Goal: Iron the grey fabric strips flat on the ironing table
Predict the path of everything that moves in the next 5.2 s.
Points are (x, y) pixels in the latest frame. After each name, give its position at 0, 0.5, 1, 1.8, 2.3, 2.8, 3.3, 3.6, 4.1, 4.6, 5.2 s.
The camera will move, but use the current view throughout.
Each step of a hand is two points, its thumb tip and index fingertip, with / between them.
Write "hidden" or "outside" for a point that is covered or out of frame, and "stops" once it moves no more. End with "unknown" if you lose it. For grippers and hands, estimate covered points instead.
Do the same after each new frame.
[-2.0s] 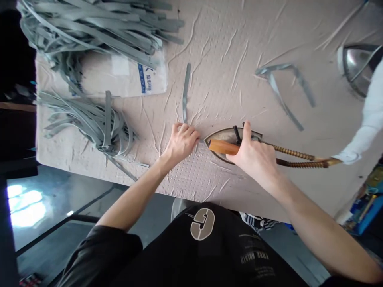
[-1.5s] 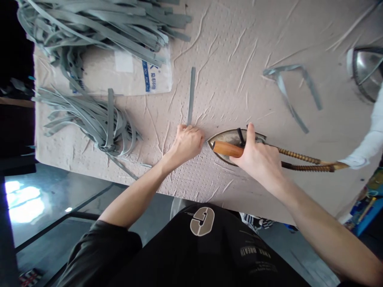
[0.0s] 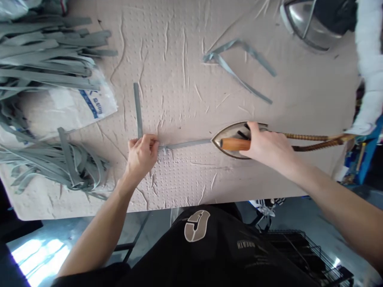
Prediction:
steam iron with wooden handle: (239, 141) (274, 138) (303, 128) (313, 127) (313, 127) (284, 141) (263, 151) (263, 152) (251, 150) (235, 150) (222, 150)
knotted grey fabric strip: (157, 146) (180, 142) (175, 149) (185, 148) (185, 147) (184, 147) (183, 148) (183, 148) (182, 151) (166, 145) (159, 146)
left hand: (156, 143)/(157, 142) (192, 136)/(193, 134) (227, 137)/(226, 140) (241, 145)/(238, 147) (237, 145)/(235, 147) (237, 146)/(234, 147) (230, 146)/(229, 147) (220, 146)/(221, 149) (209, 147)/(210, 151) (186, 150)/(189, 155) (178, 153)/(183, 152)
right hand: (237, 147)/(249, 126) (278, 143)/(281, 128) (305, 125)/(330, 100) (244, 164)/(243, 150) (291, 145)/(305, 125) unknown

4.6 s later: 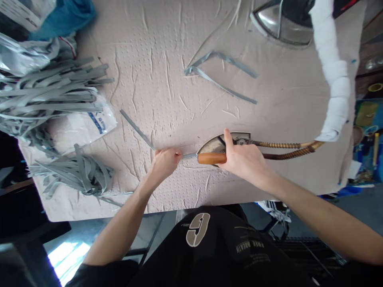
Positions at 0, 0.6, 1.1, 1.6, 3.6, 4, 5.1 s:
steam iron with wooden handle: (221, 152) (210, 153) (199, 155) (198, 156) (294, 137) (293, 136) hidden
knotted grey fabric strip: (158, 152) (154, 153) (154, 157) (153, 157) (182, 74) (188, 68) (185, 56)
knotted grey fabric strip: (196, 69) (196, 69) (196, 69) (196, 69) (196, 69) (214, 68) (209, 48)
left hand: (177, 155)/(181, 160) (170, 159)/(175, 158) (168, 158)/(173, 158) (166, 161)/(168, 162) (186, 76)/(180, 58) (216, 67)/(215, 62) (98, 192)/(92, 186)
right hand: (218, 161)/(227, 128) (203, 161)/(214, 129) (195, 163)/(198, 148) (193, 163)/(197, 149) (312, 134)/(302, 128) (309, 137)/(303, 129) unknown

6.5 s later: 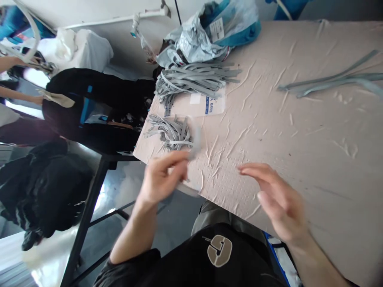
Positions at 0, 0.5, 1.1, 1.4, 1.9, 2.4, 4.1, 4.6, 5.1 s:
steam iron with wooden handle: hidden outside outside outside outside outside hidden (377, 206) (372, 202)
knotted grey fabric strip: (191, 155) (259, 175) (276, 177) (263, 174) (265, 164) (272, 152) (268, 153) (266, 152) (270, 152)
left hand: (185, 160)/(193, 158) (255, 178)/(254, 178) (269, 174)/(261, 173) (250, 171)/(246, 172) (246, 156)/(245, 156) (263, 149)/(265, 144) (309, 193)/(333, 183) (312, 194)/(332, 183) (312, 189)/(328, 180)
right hand: (256, 193)/(244, 175) (292, 170)/(270, 175) (316, 180)/(296, 177) (332, 196)/(312, 206) (343, 203)/(335, 212) (352, 188)/(344, 179) unknown

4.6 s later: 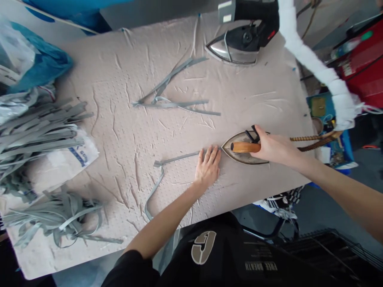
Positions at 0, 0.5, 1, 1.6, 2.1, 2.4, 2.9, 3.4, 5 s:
steam iron with wooden handle: (246, 147) (243, 147) (234, 149) (220, 152) (219, 152) (215, 153) (209, 155) (194, 160) (176, 165)
knotted grey fabric strip: (168, 161) (168, 161) (168, 161) (164, 163) (165, 162) (165, 163) (163, 163) (156, 169) (157, 175)
left hand: (216, 167)/(219, 151) (212, 165)/(216, 152) (202, 168)/(206, 156) (190, 164)/(194, 159) (189, 167)/(194, 157) (186, 171)/(191, 159) (175, 173)/(181, 163) (164, 174)/(168, 169) (154, 172)/(158, 173)
right hand: (249, 151)/(257, 126) (247, 152)/(252, 123) (235, 153)/(240, 125) (222, 155)/(223, 127) (221, 155)/(227, 126) (217, 157)/(220, 128) (210, 159)/(212, 130) (195, 163)/(194, 134) (179, 165)/(177, 139)

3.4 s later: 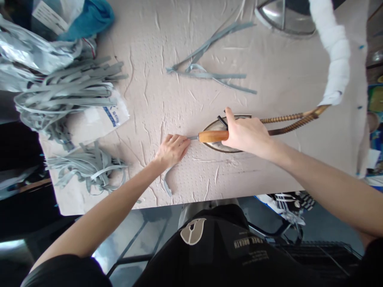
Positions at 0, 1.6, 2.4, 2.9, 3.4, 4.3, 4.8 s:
steam iron with wooden handle: (221, 136) (201, 138) (285, 131) (292, 122) (276, 133) (265, 133) (233, 134)
knotted grey fabric strip: (180, 140) (180, 147) (185, 138) (196, 135) (191, 135) (189, 135) (187, 137)
left hand: (187, 146)/(190, 143) (177, 143)/(180, 146) (174, 141)/(176, 142) (195, 146)/(199, 135) (233, 150)/(233, 135) (230, 150)/(231, 136) (195, 151)/(199, 139)
right hand: (223, 138)/(227, 108) (206, 138)/(208, 111) (293, 134)/(303, 107) (294, 119)/(318, 96) (279, 135)/(297, 109) (267, 136)/(280, 110) (231, 134)/(241, 113)

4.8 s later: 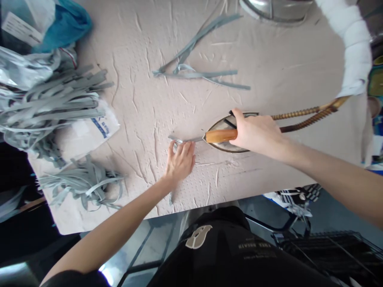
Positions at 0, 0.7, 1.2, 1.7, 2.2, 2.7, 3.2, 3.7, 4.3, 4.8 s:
steam iron with wooden handle: (229, 134) (202, 139) (191, 142) (242, 129) (293, 116) stops
knotted grey fabric strip: (183, 142) (175, 147) (173, 153) (179, 144) (180, 145) (181, 123) (169, 148) (175, 154) (176, 152) (177, 152)
left hand: (192, 155)/(195, 143) (175, 162)/(182, 149) (165, 162)/(166, 150) (163, 145)/(164, 143) (172, 149)/(172, 149) (165, 120)/(168, 125) (153, 152)/(156, 155) (213, 139)/(213, 132) (226, 132)/(218, 119) (227, 132)/(220, 116)
right hand: (227, 135)/(235, 111) (203, 140)/(205, 109) (195, 137)/(197, 119) unknown

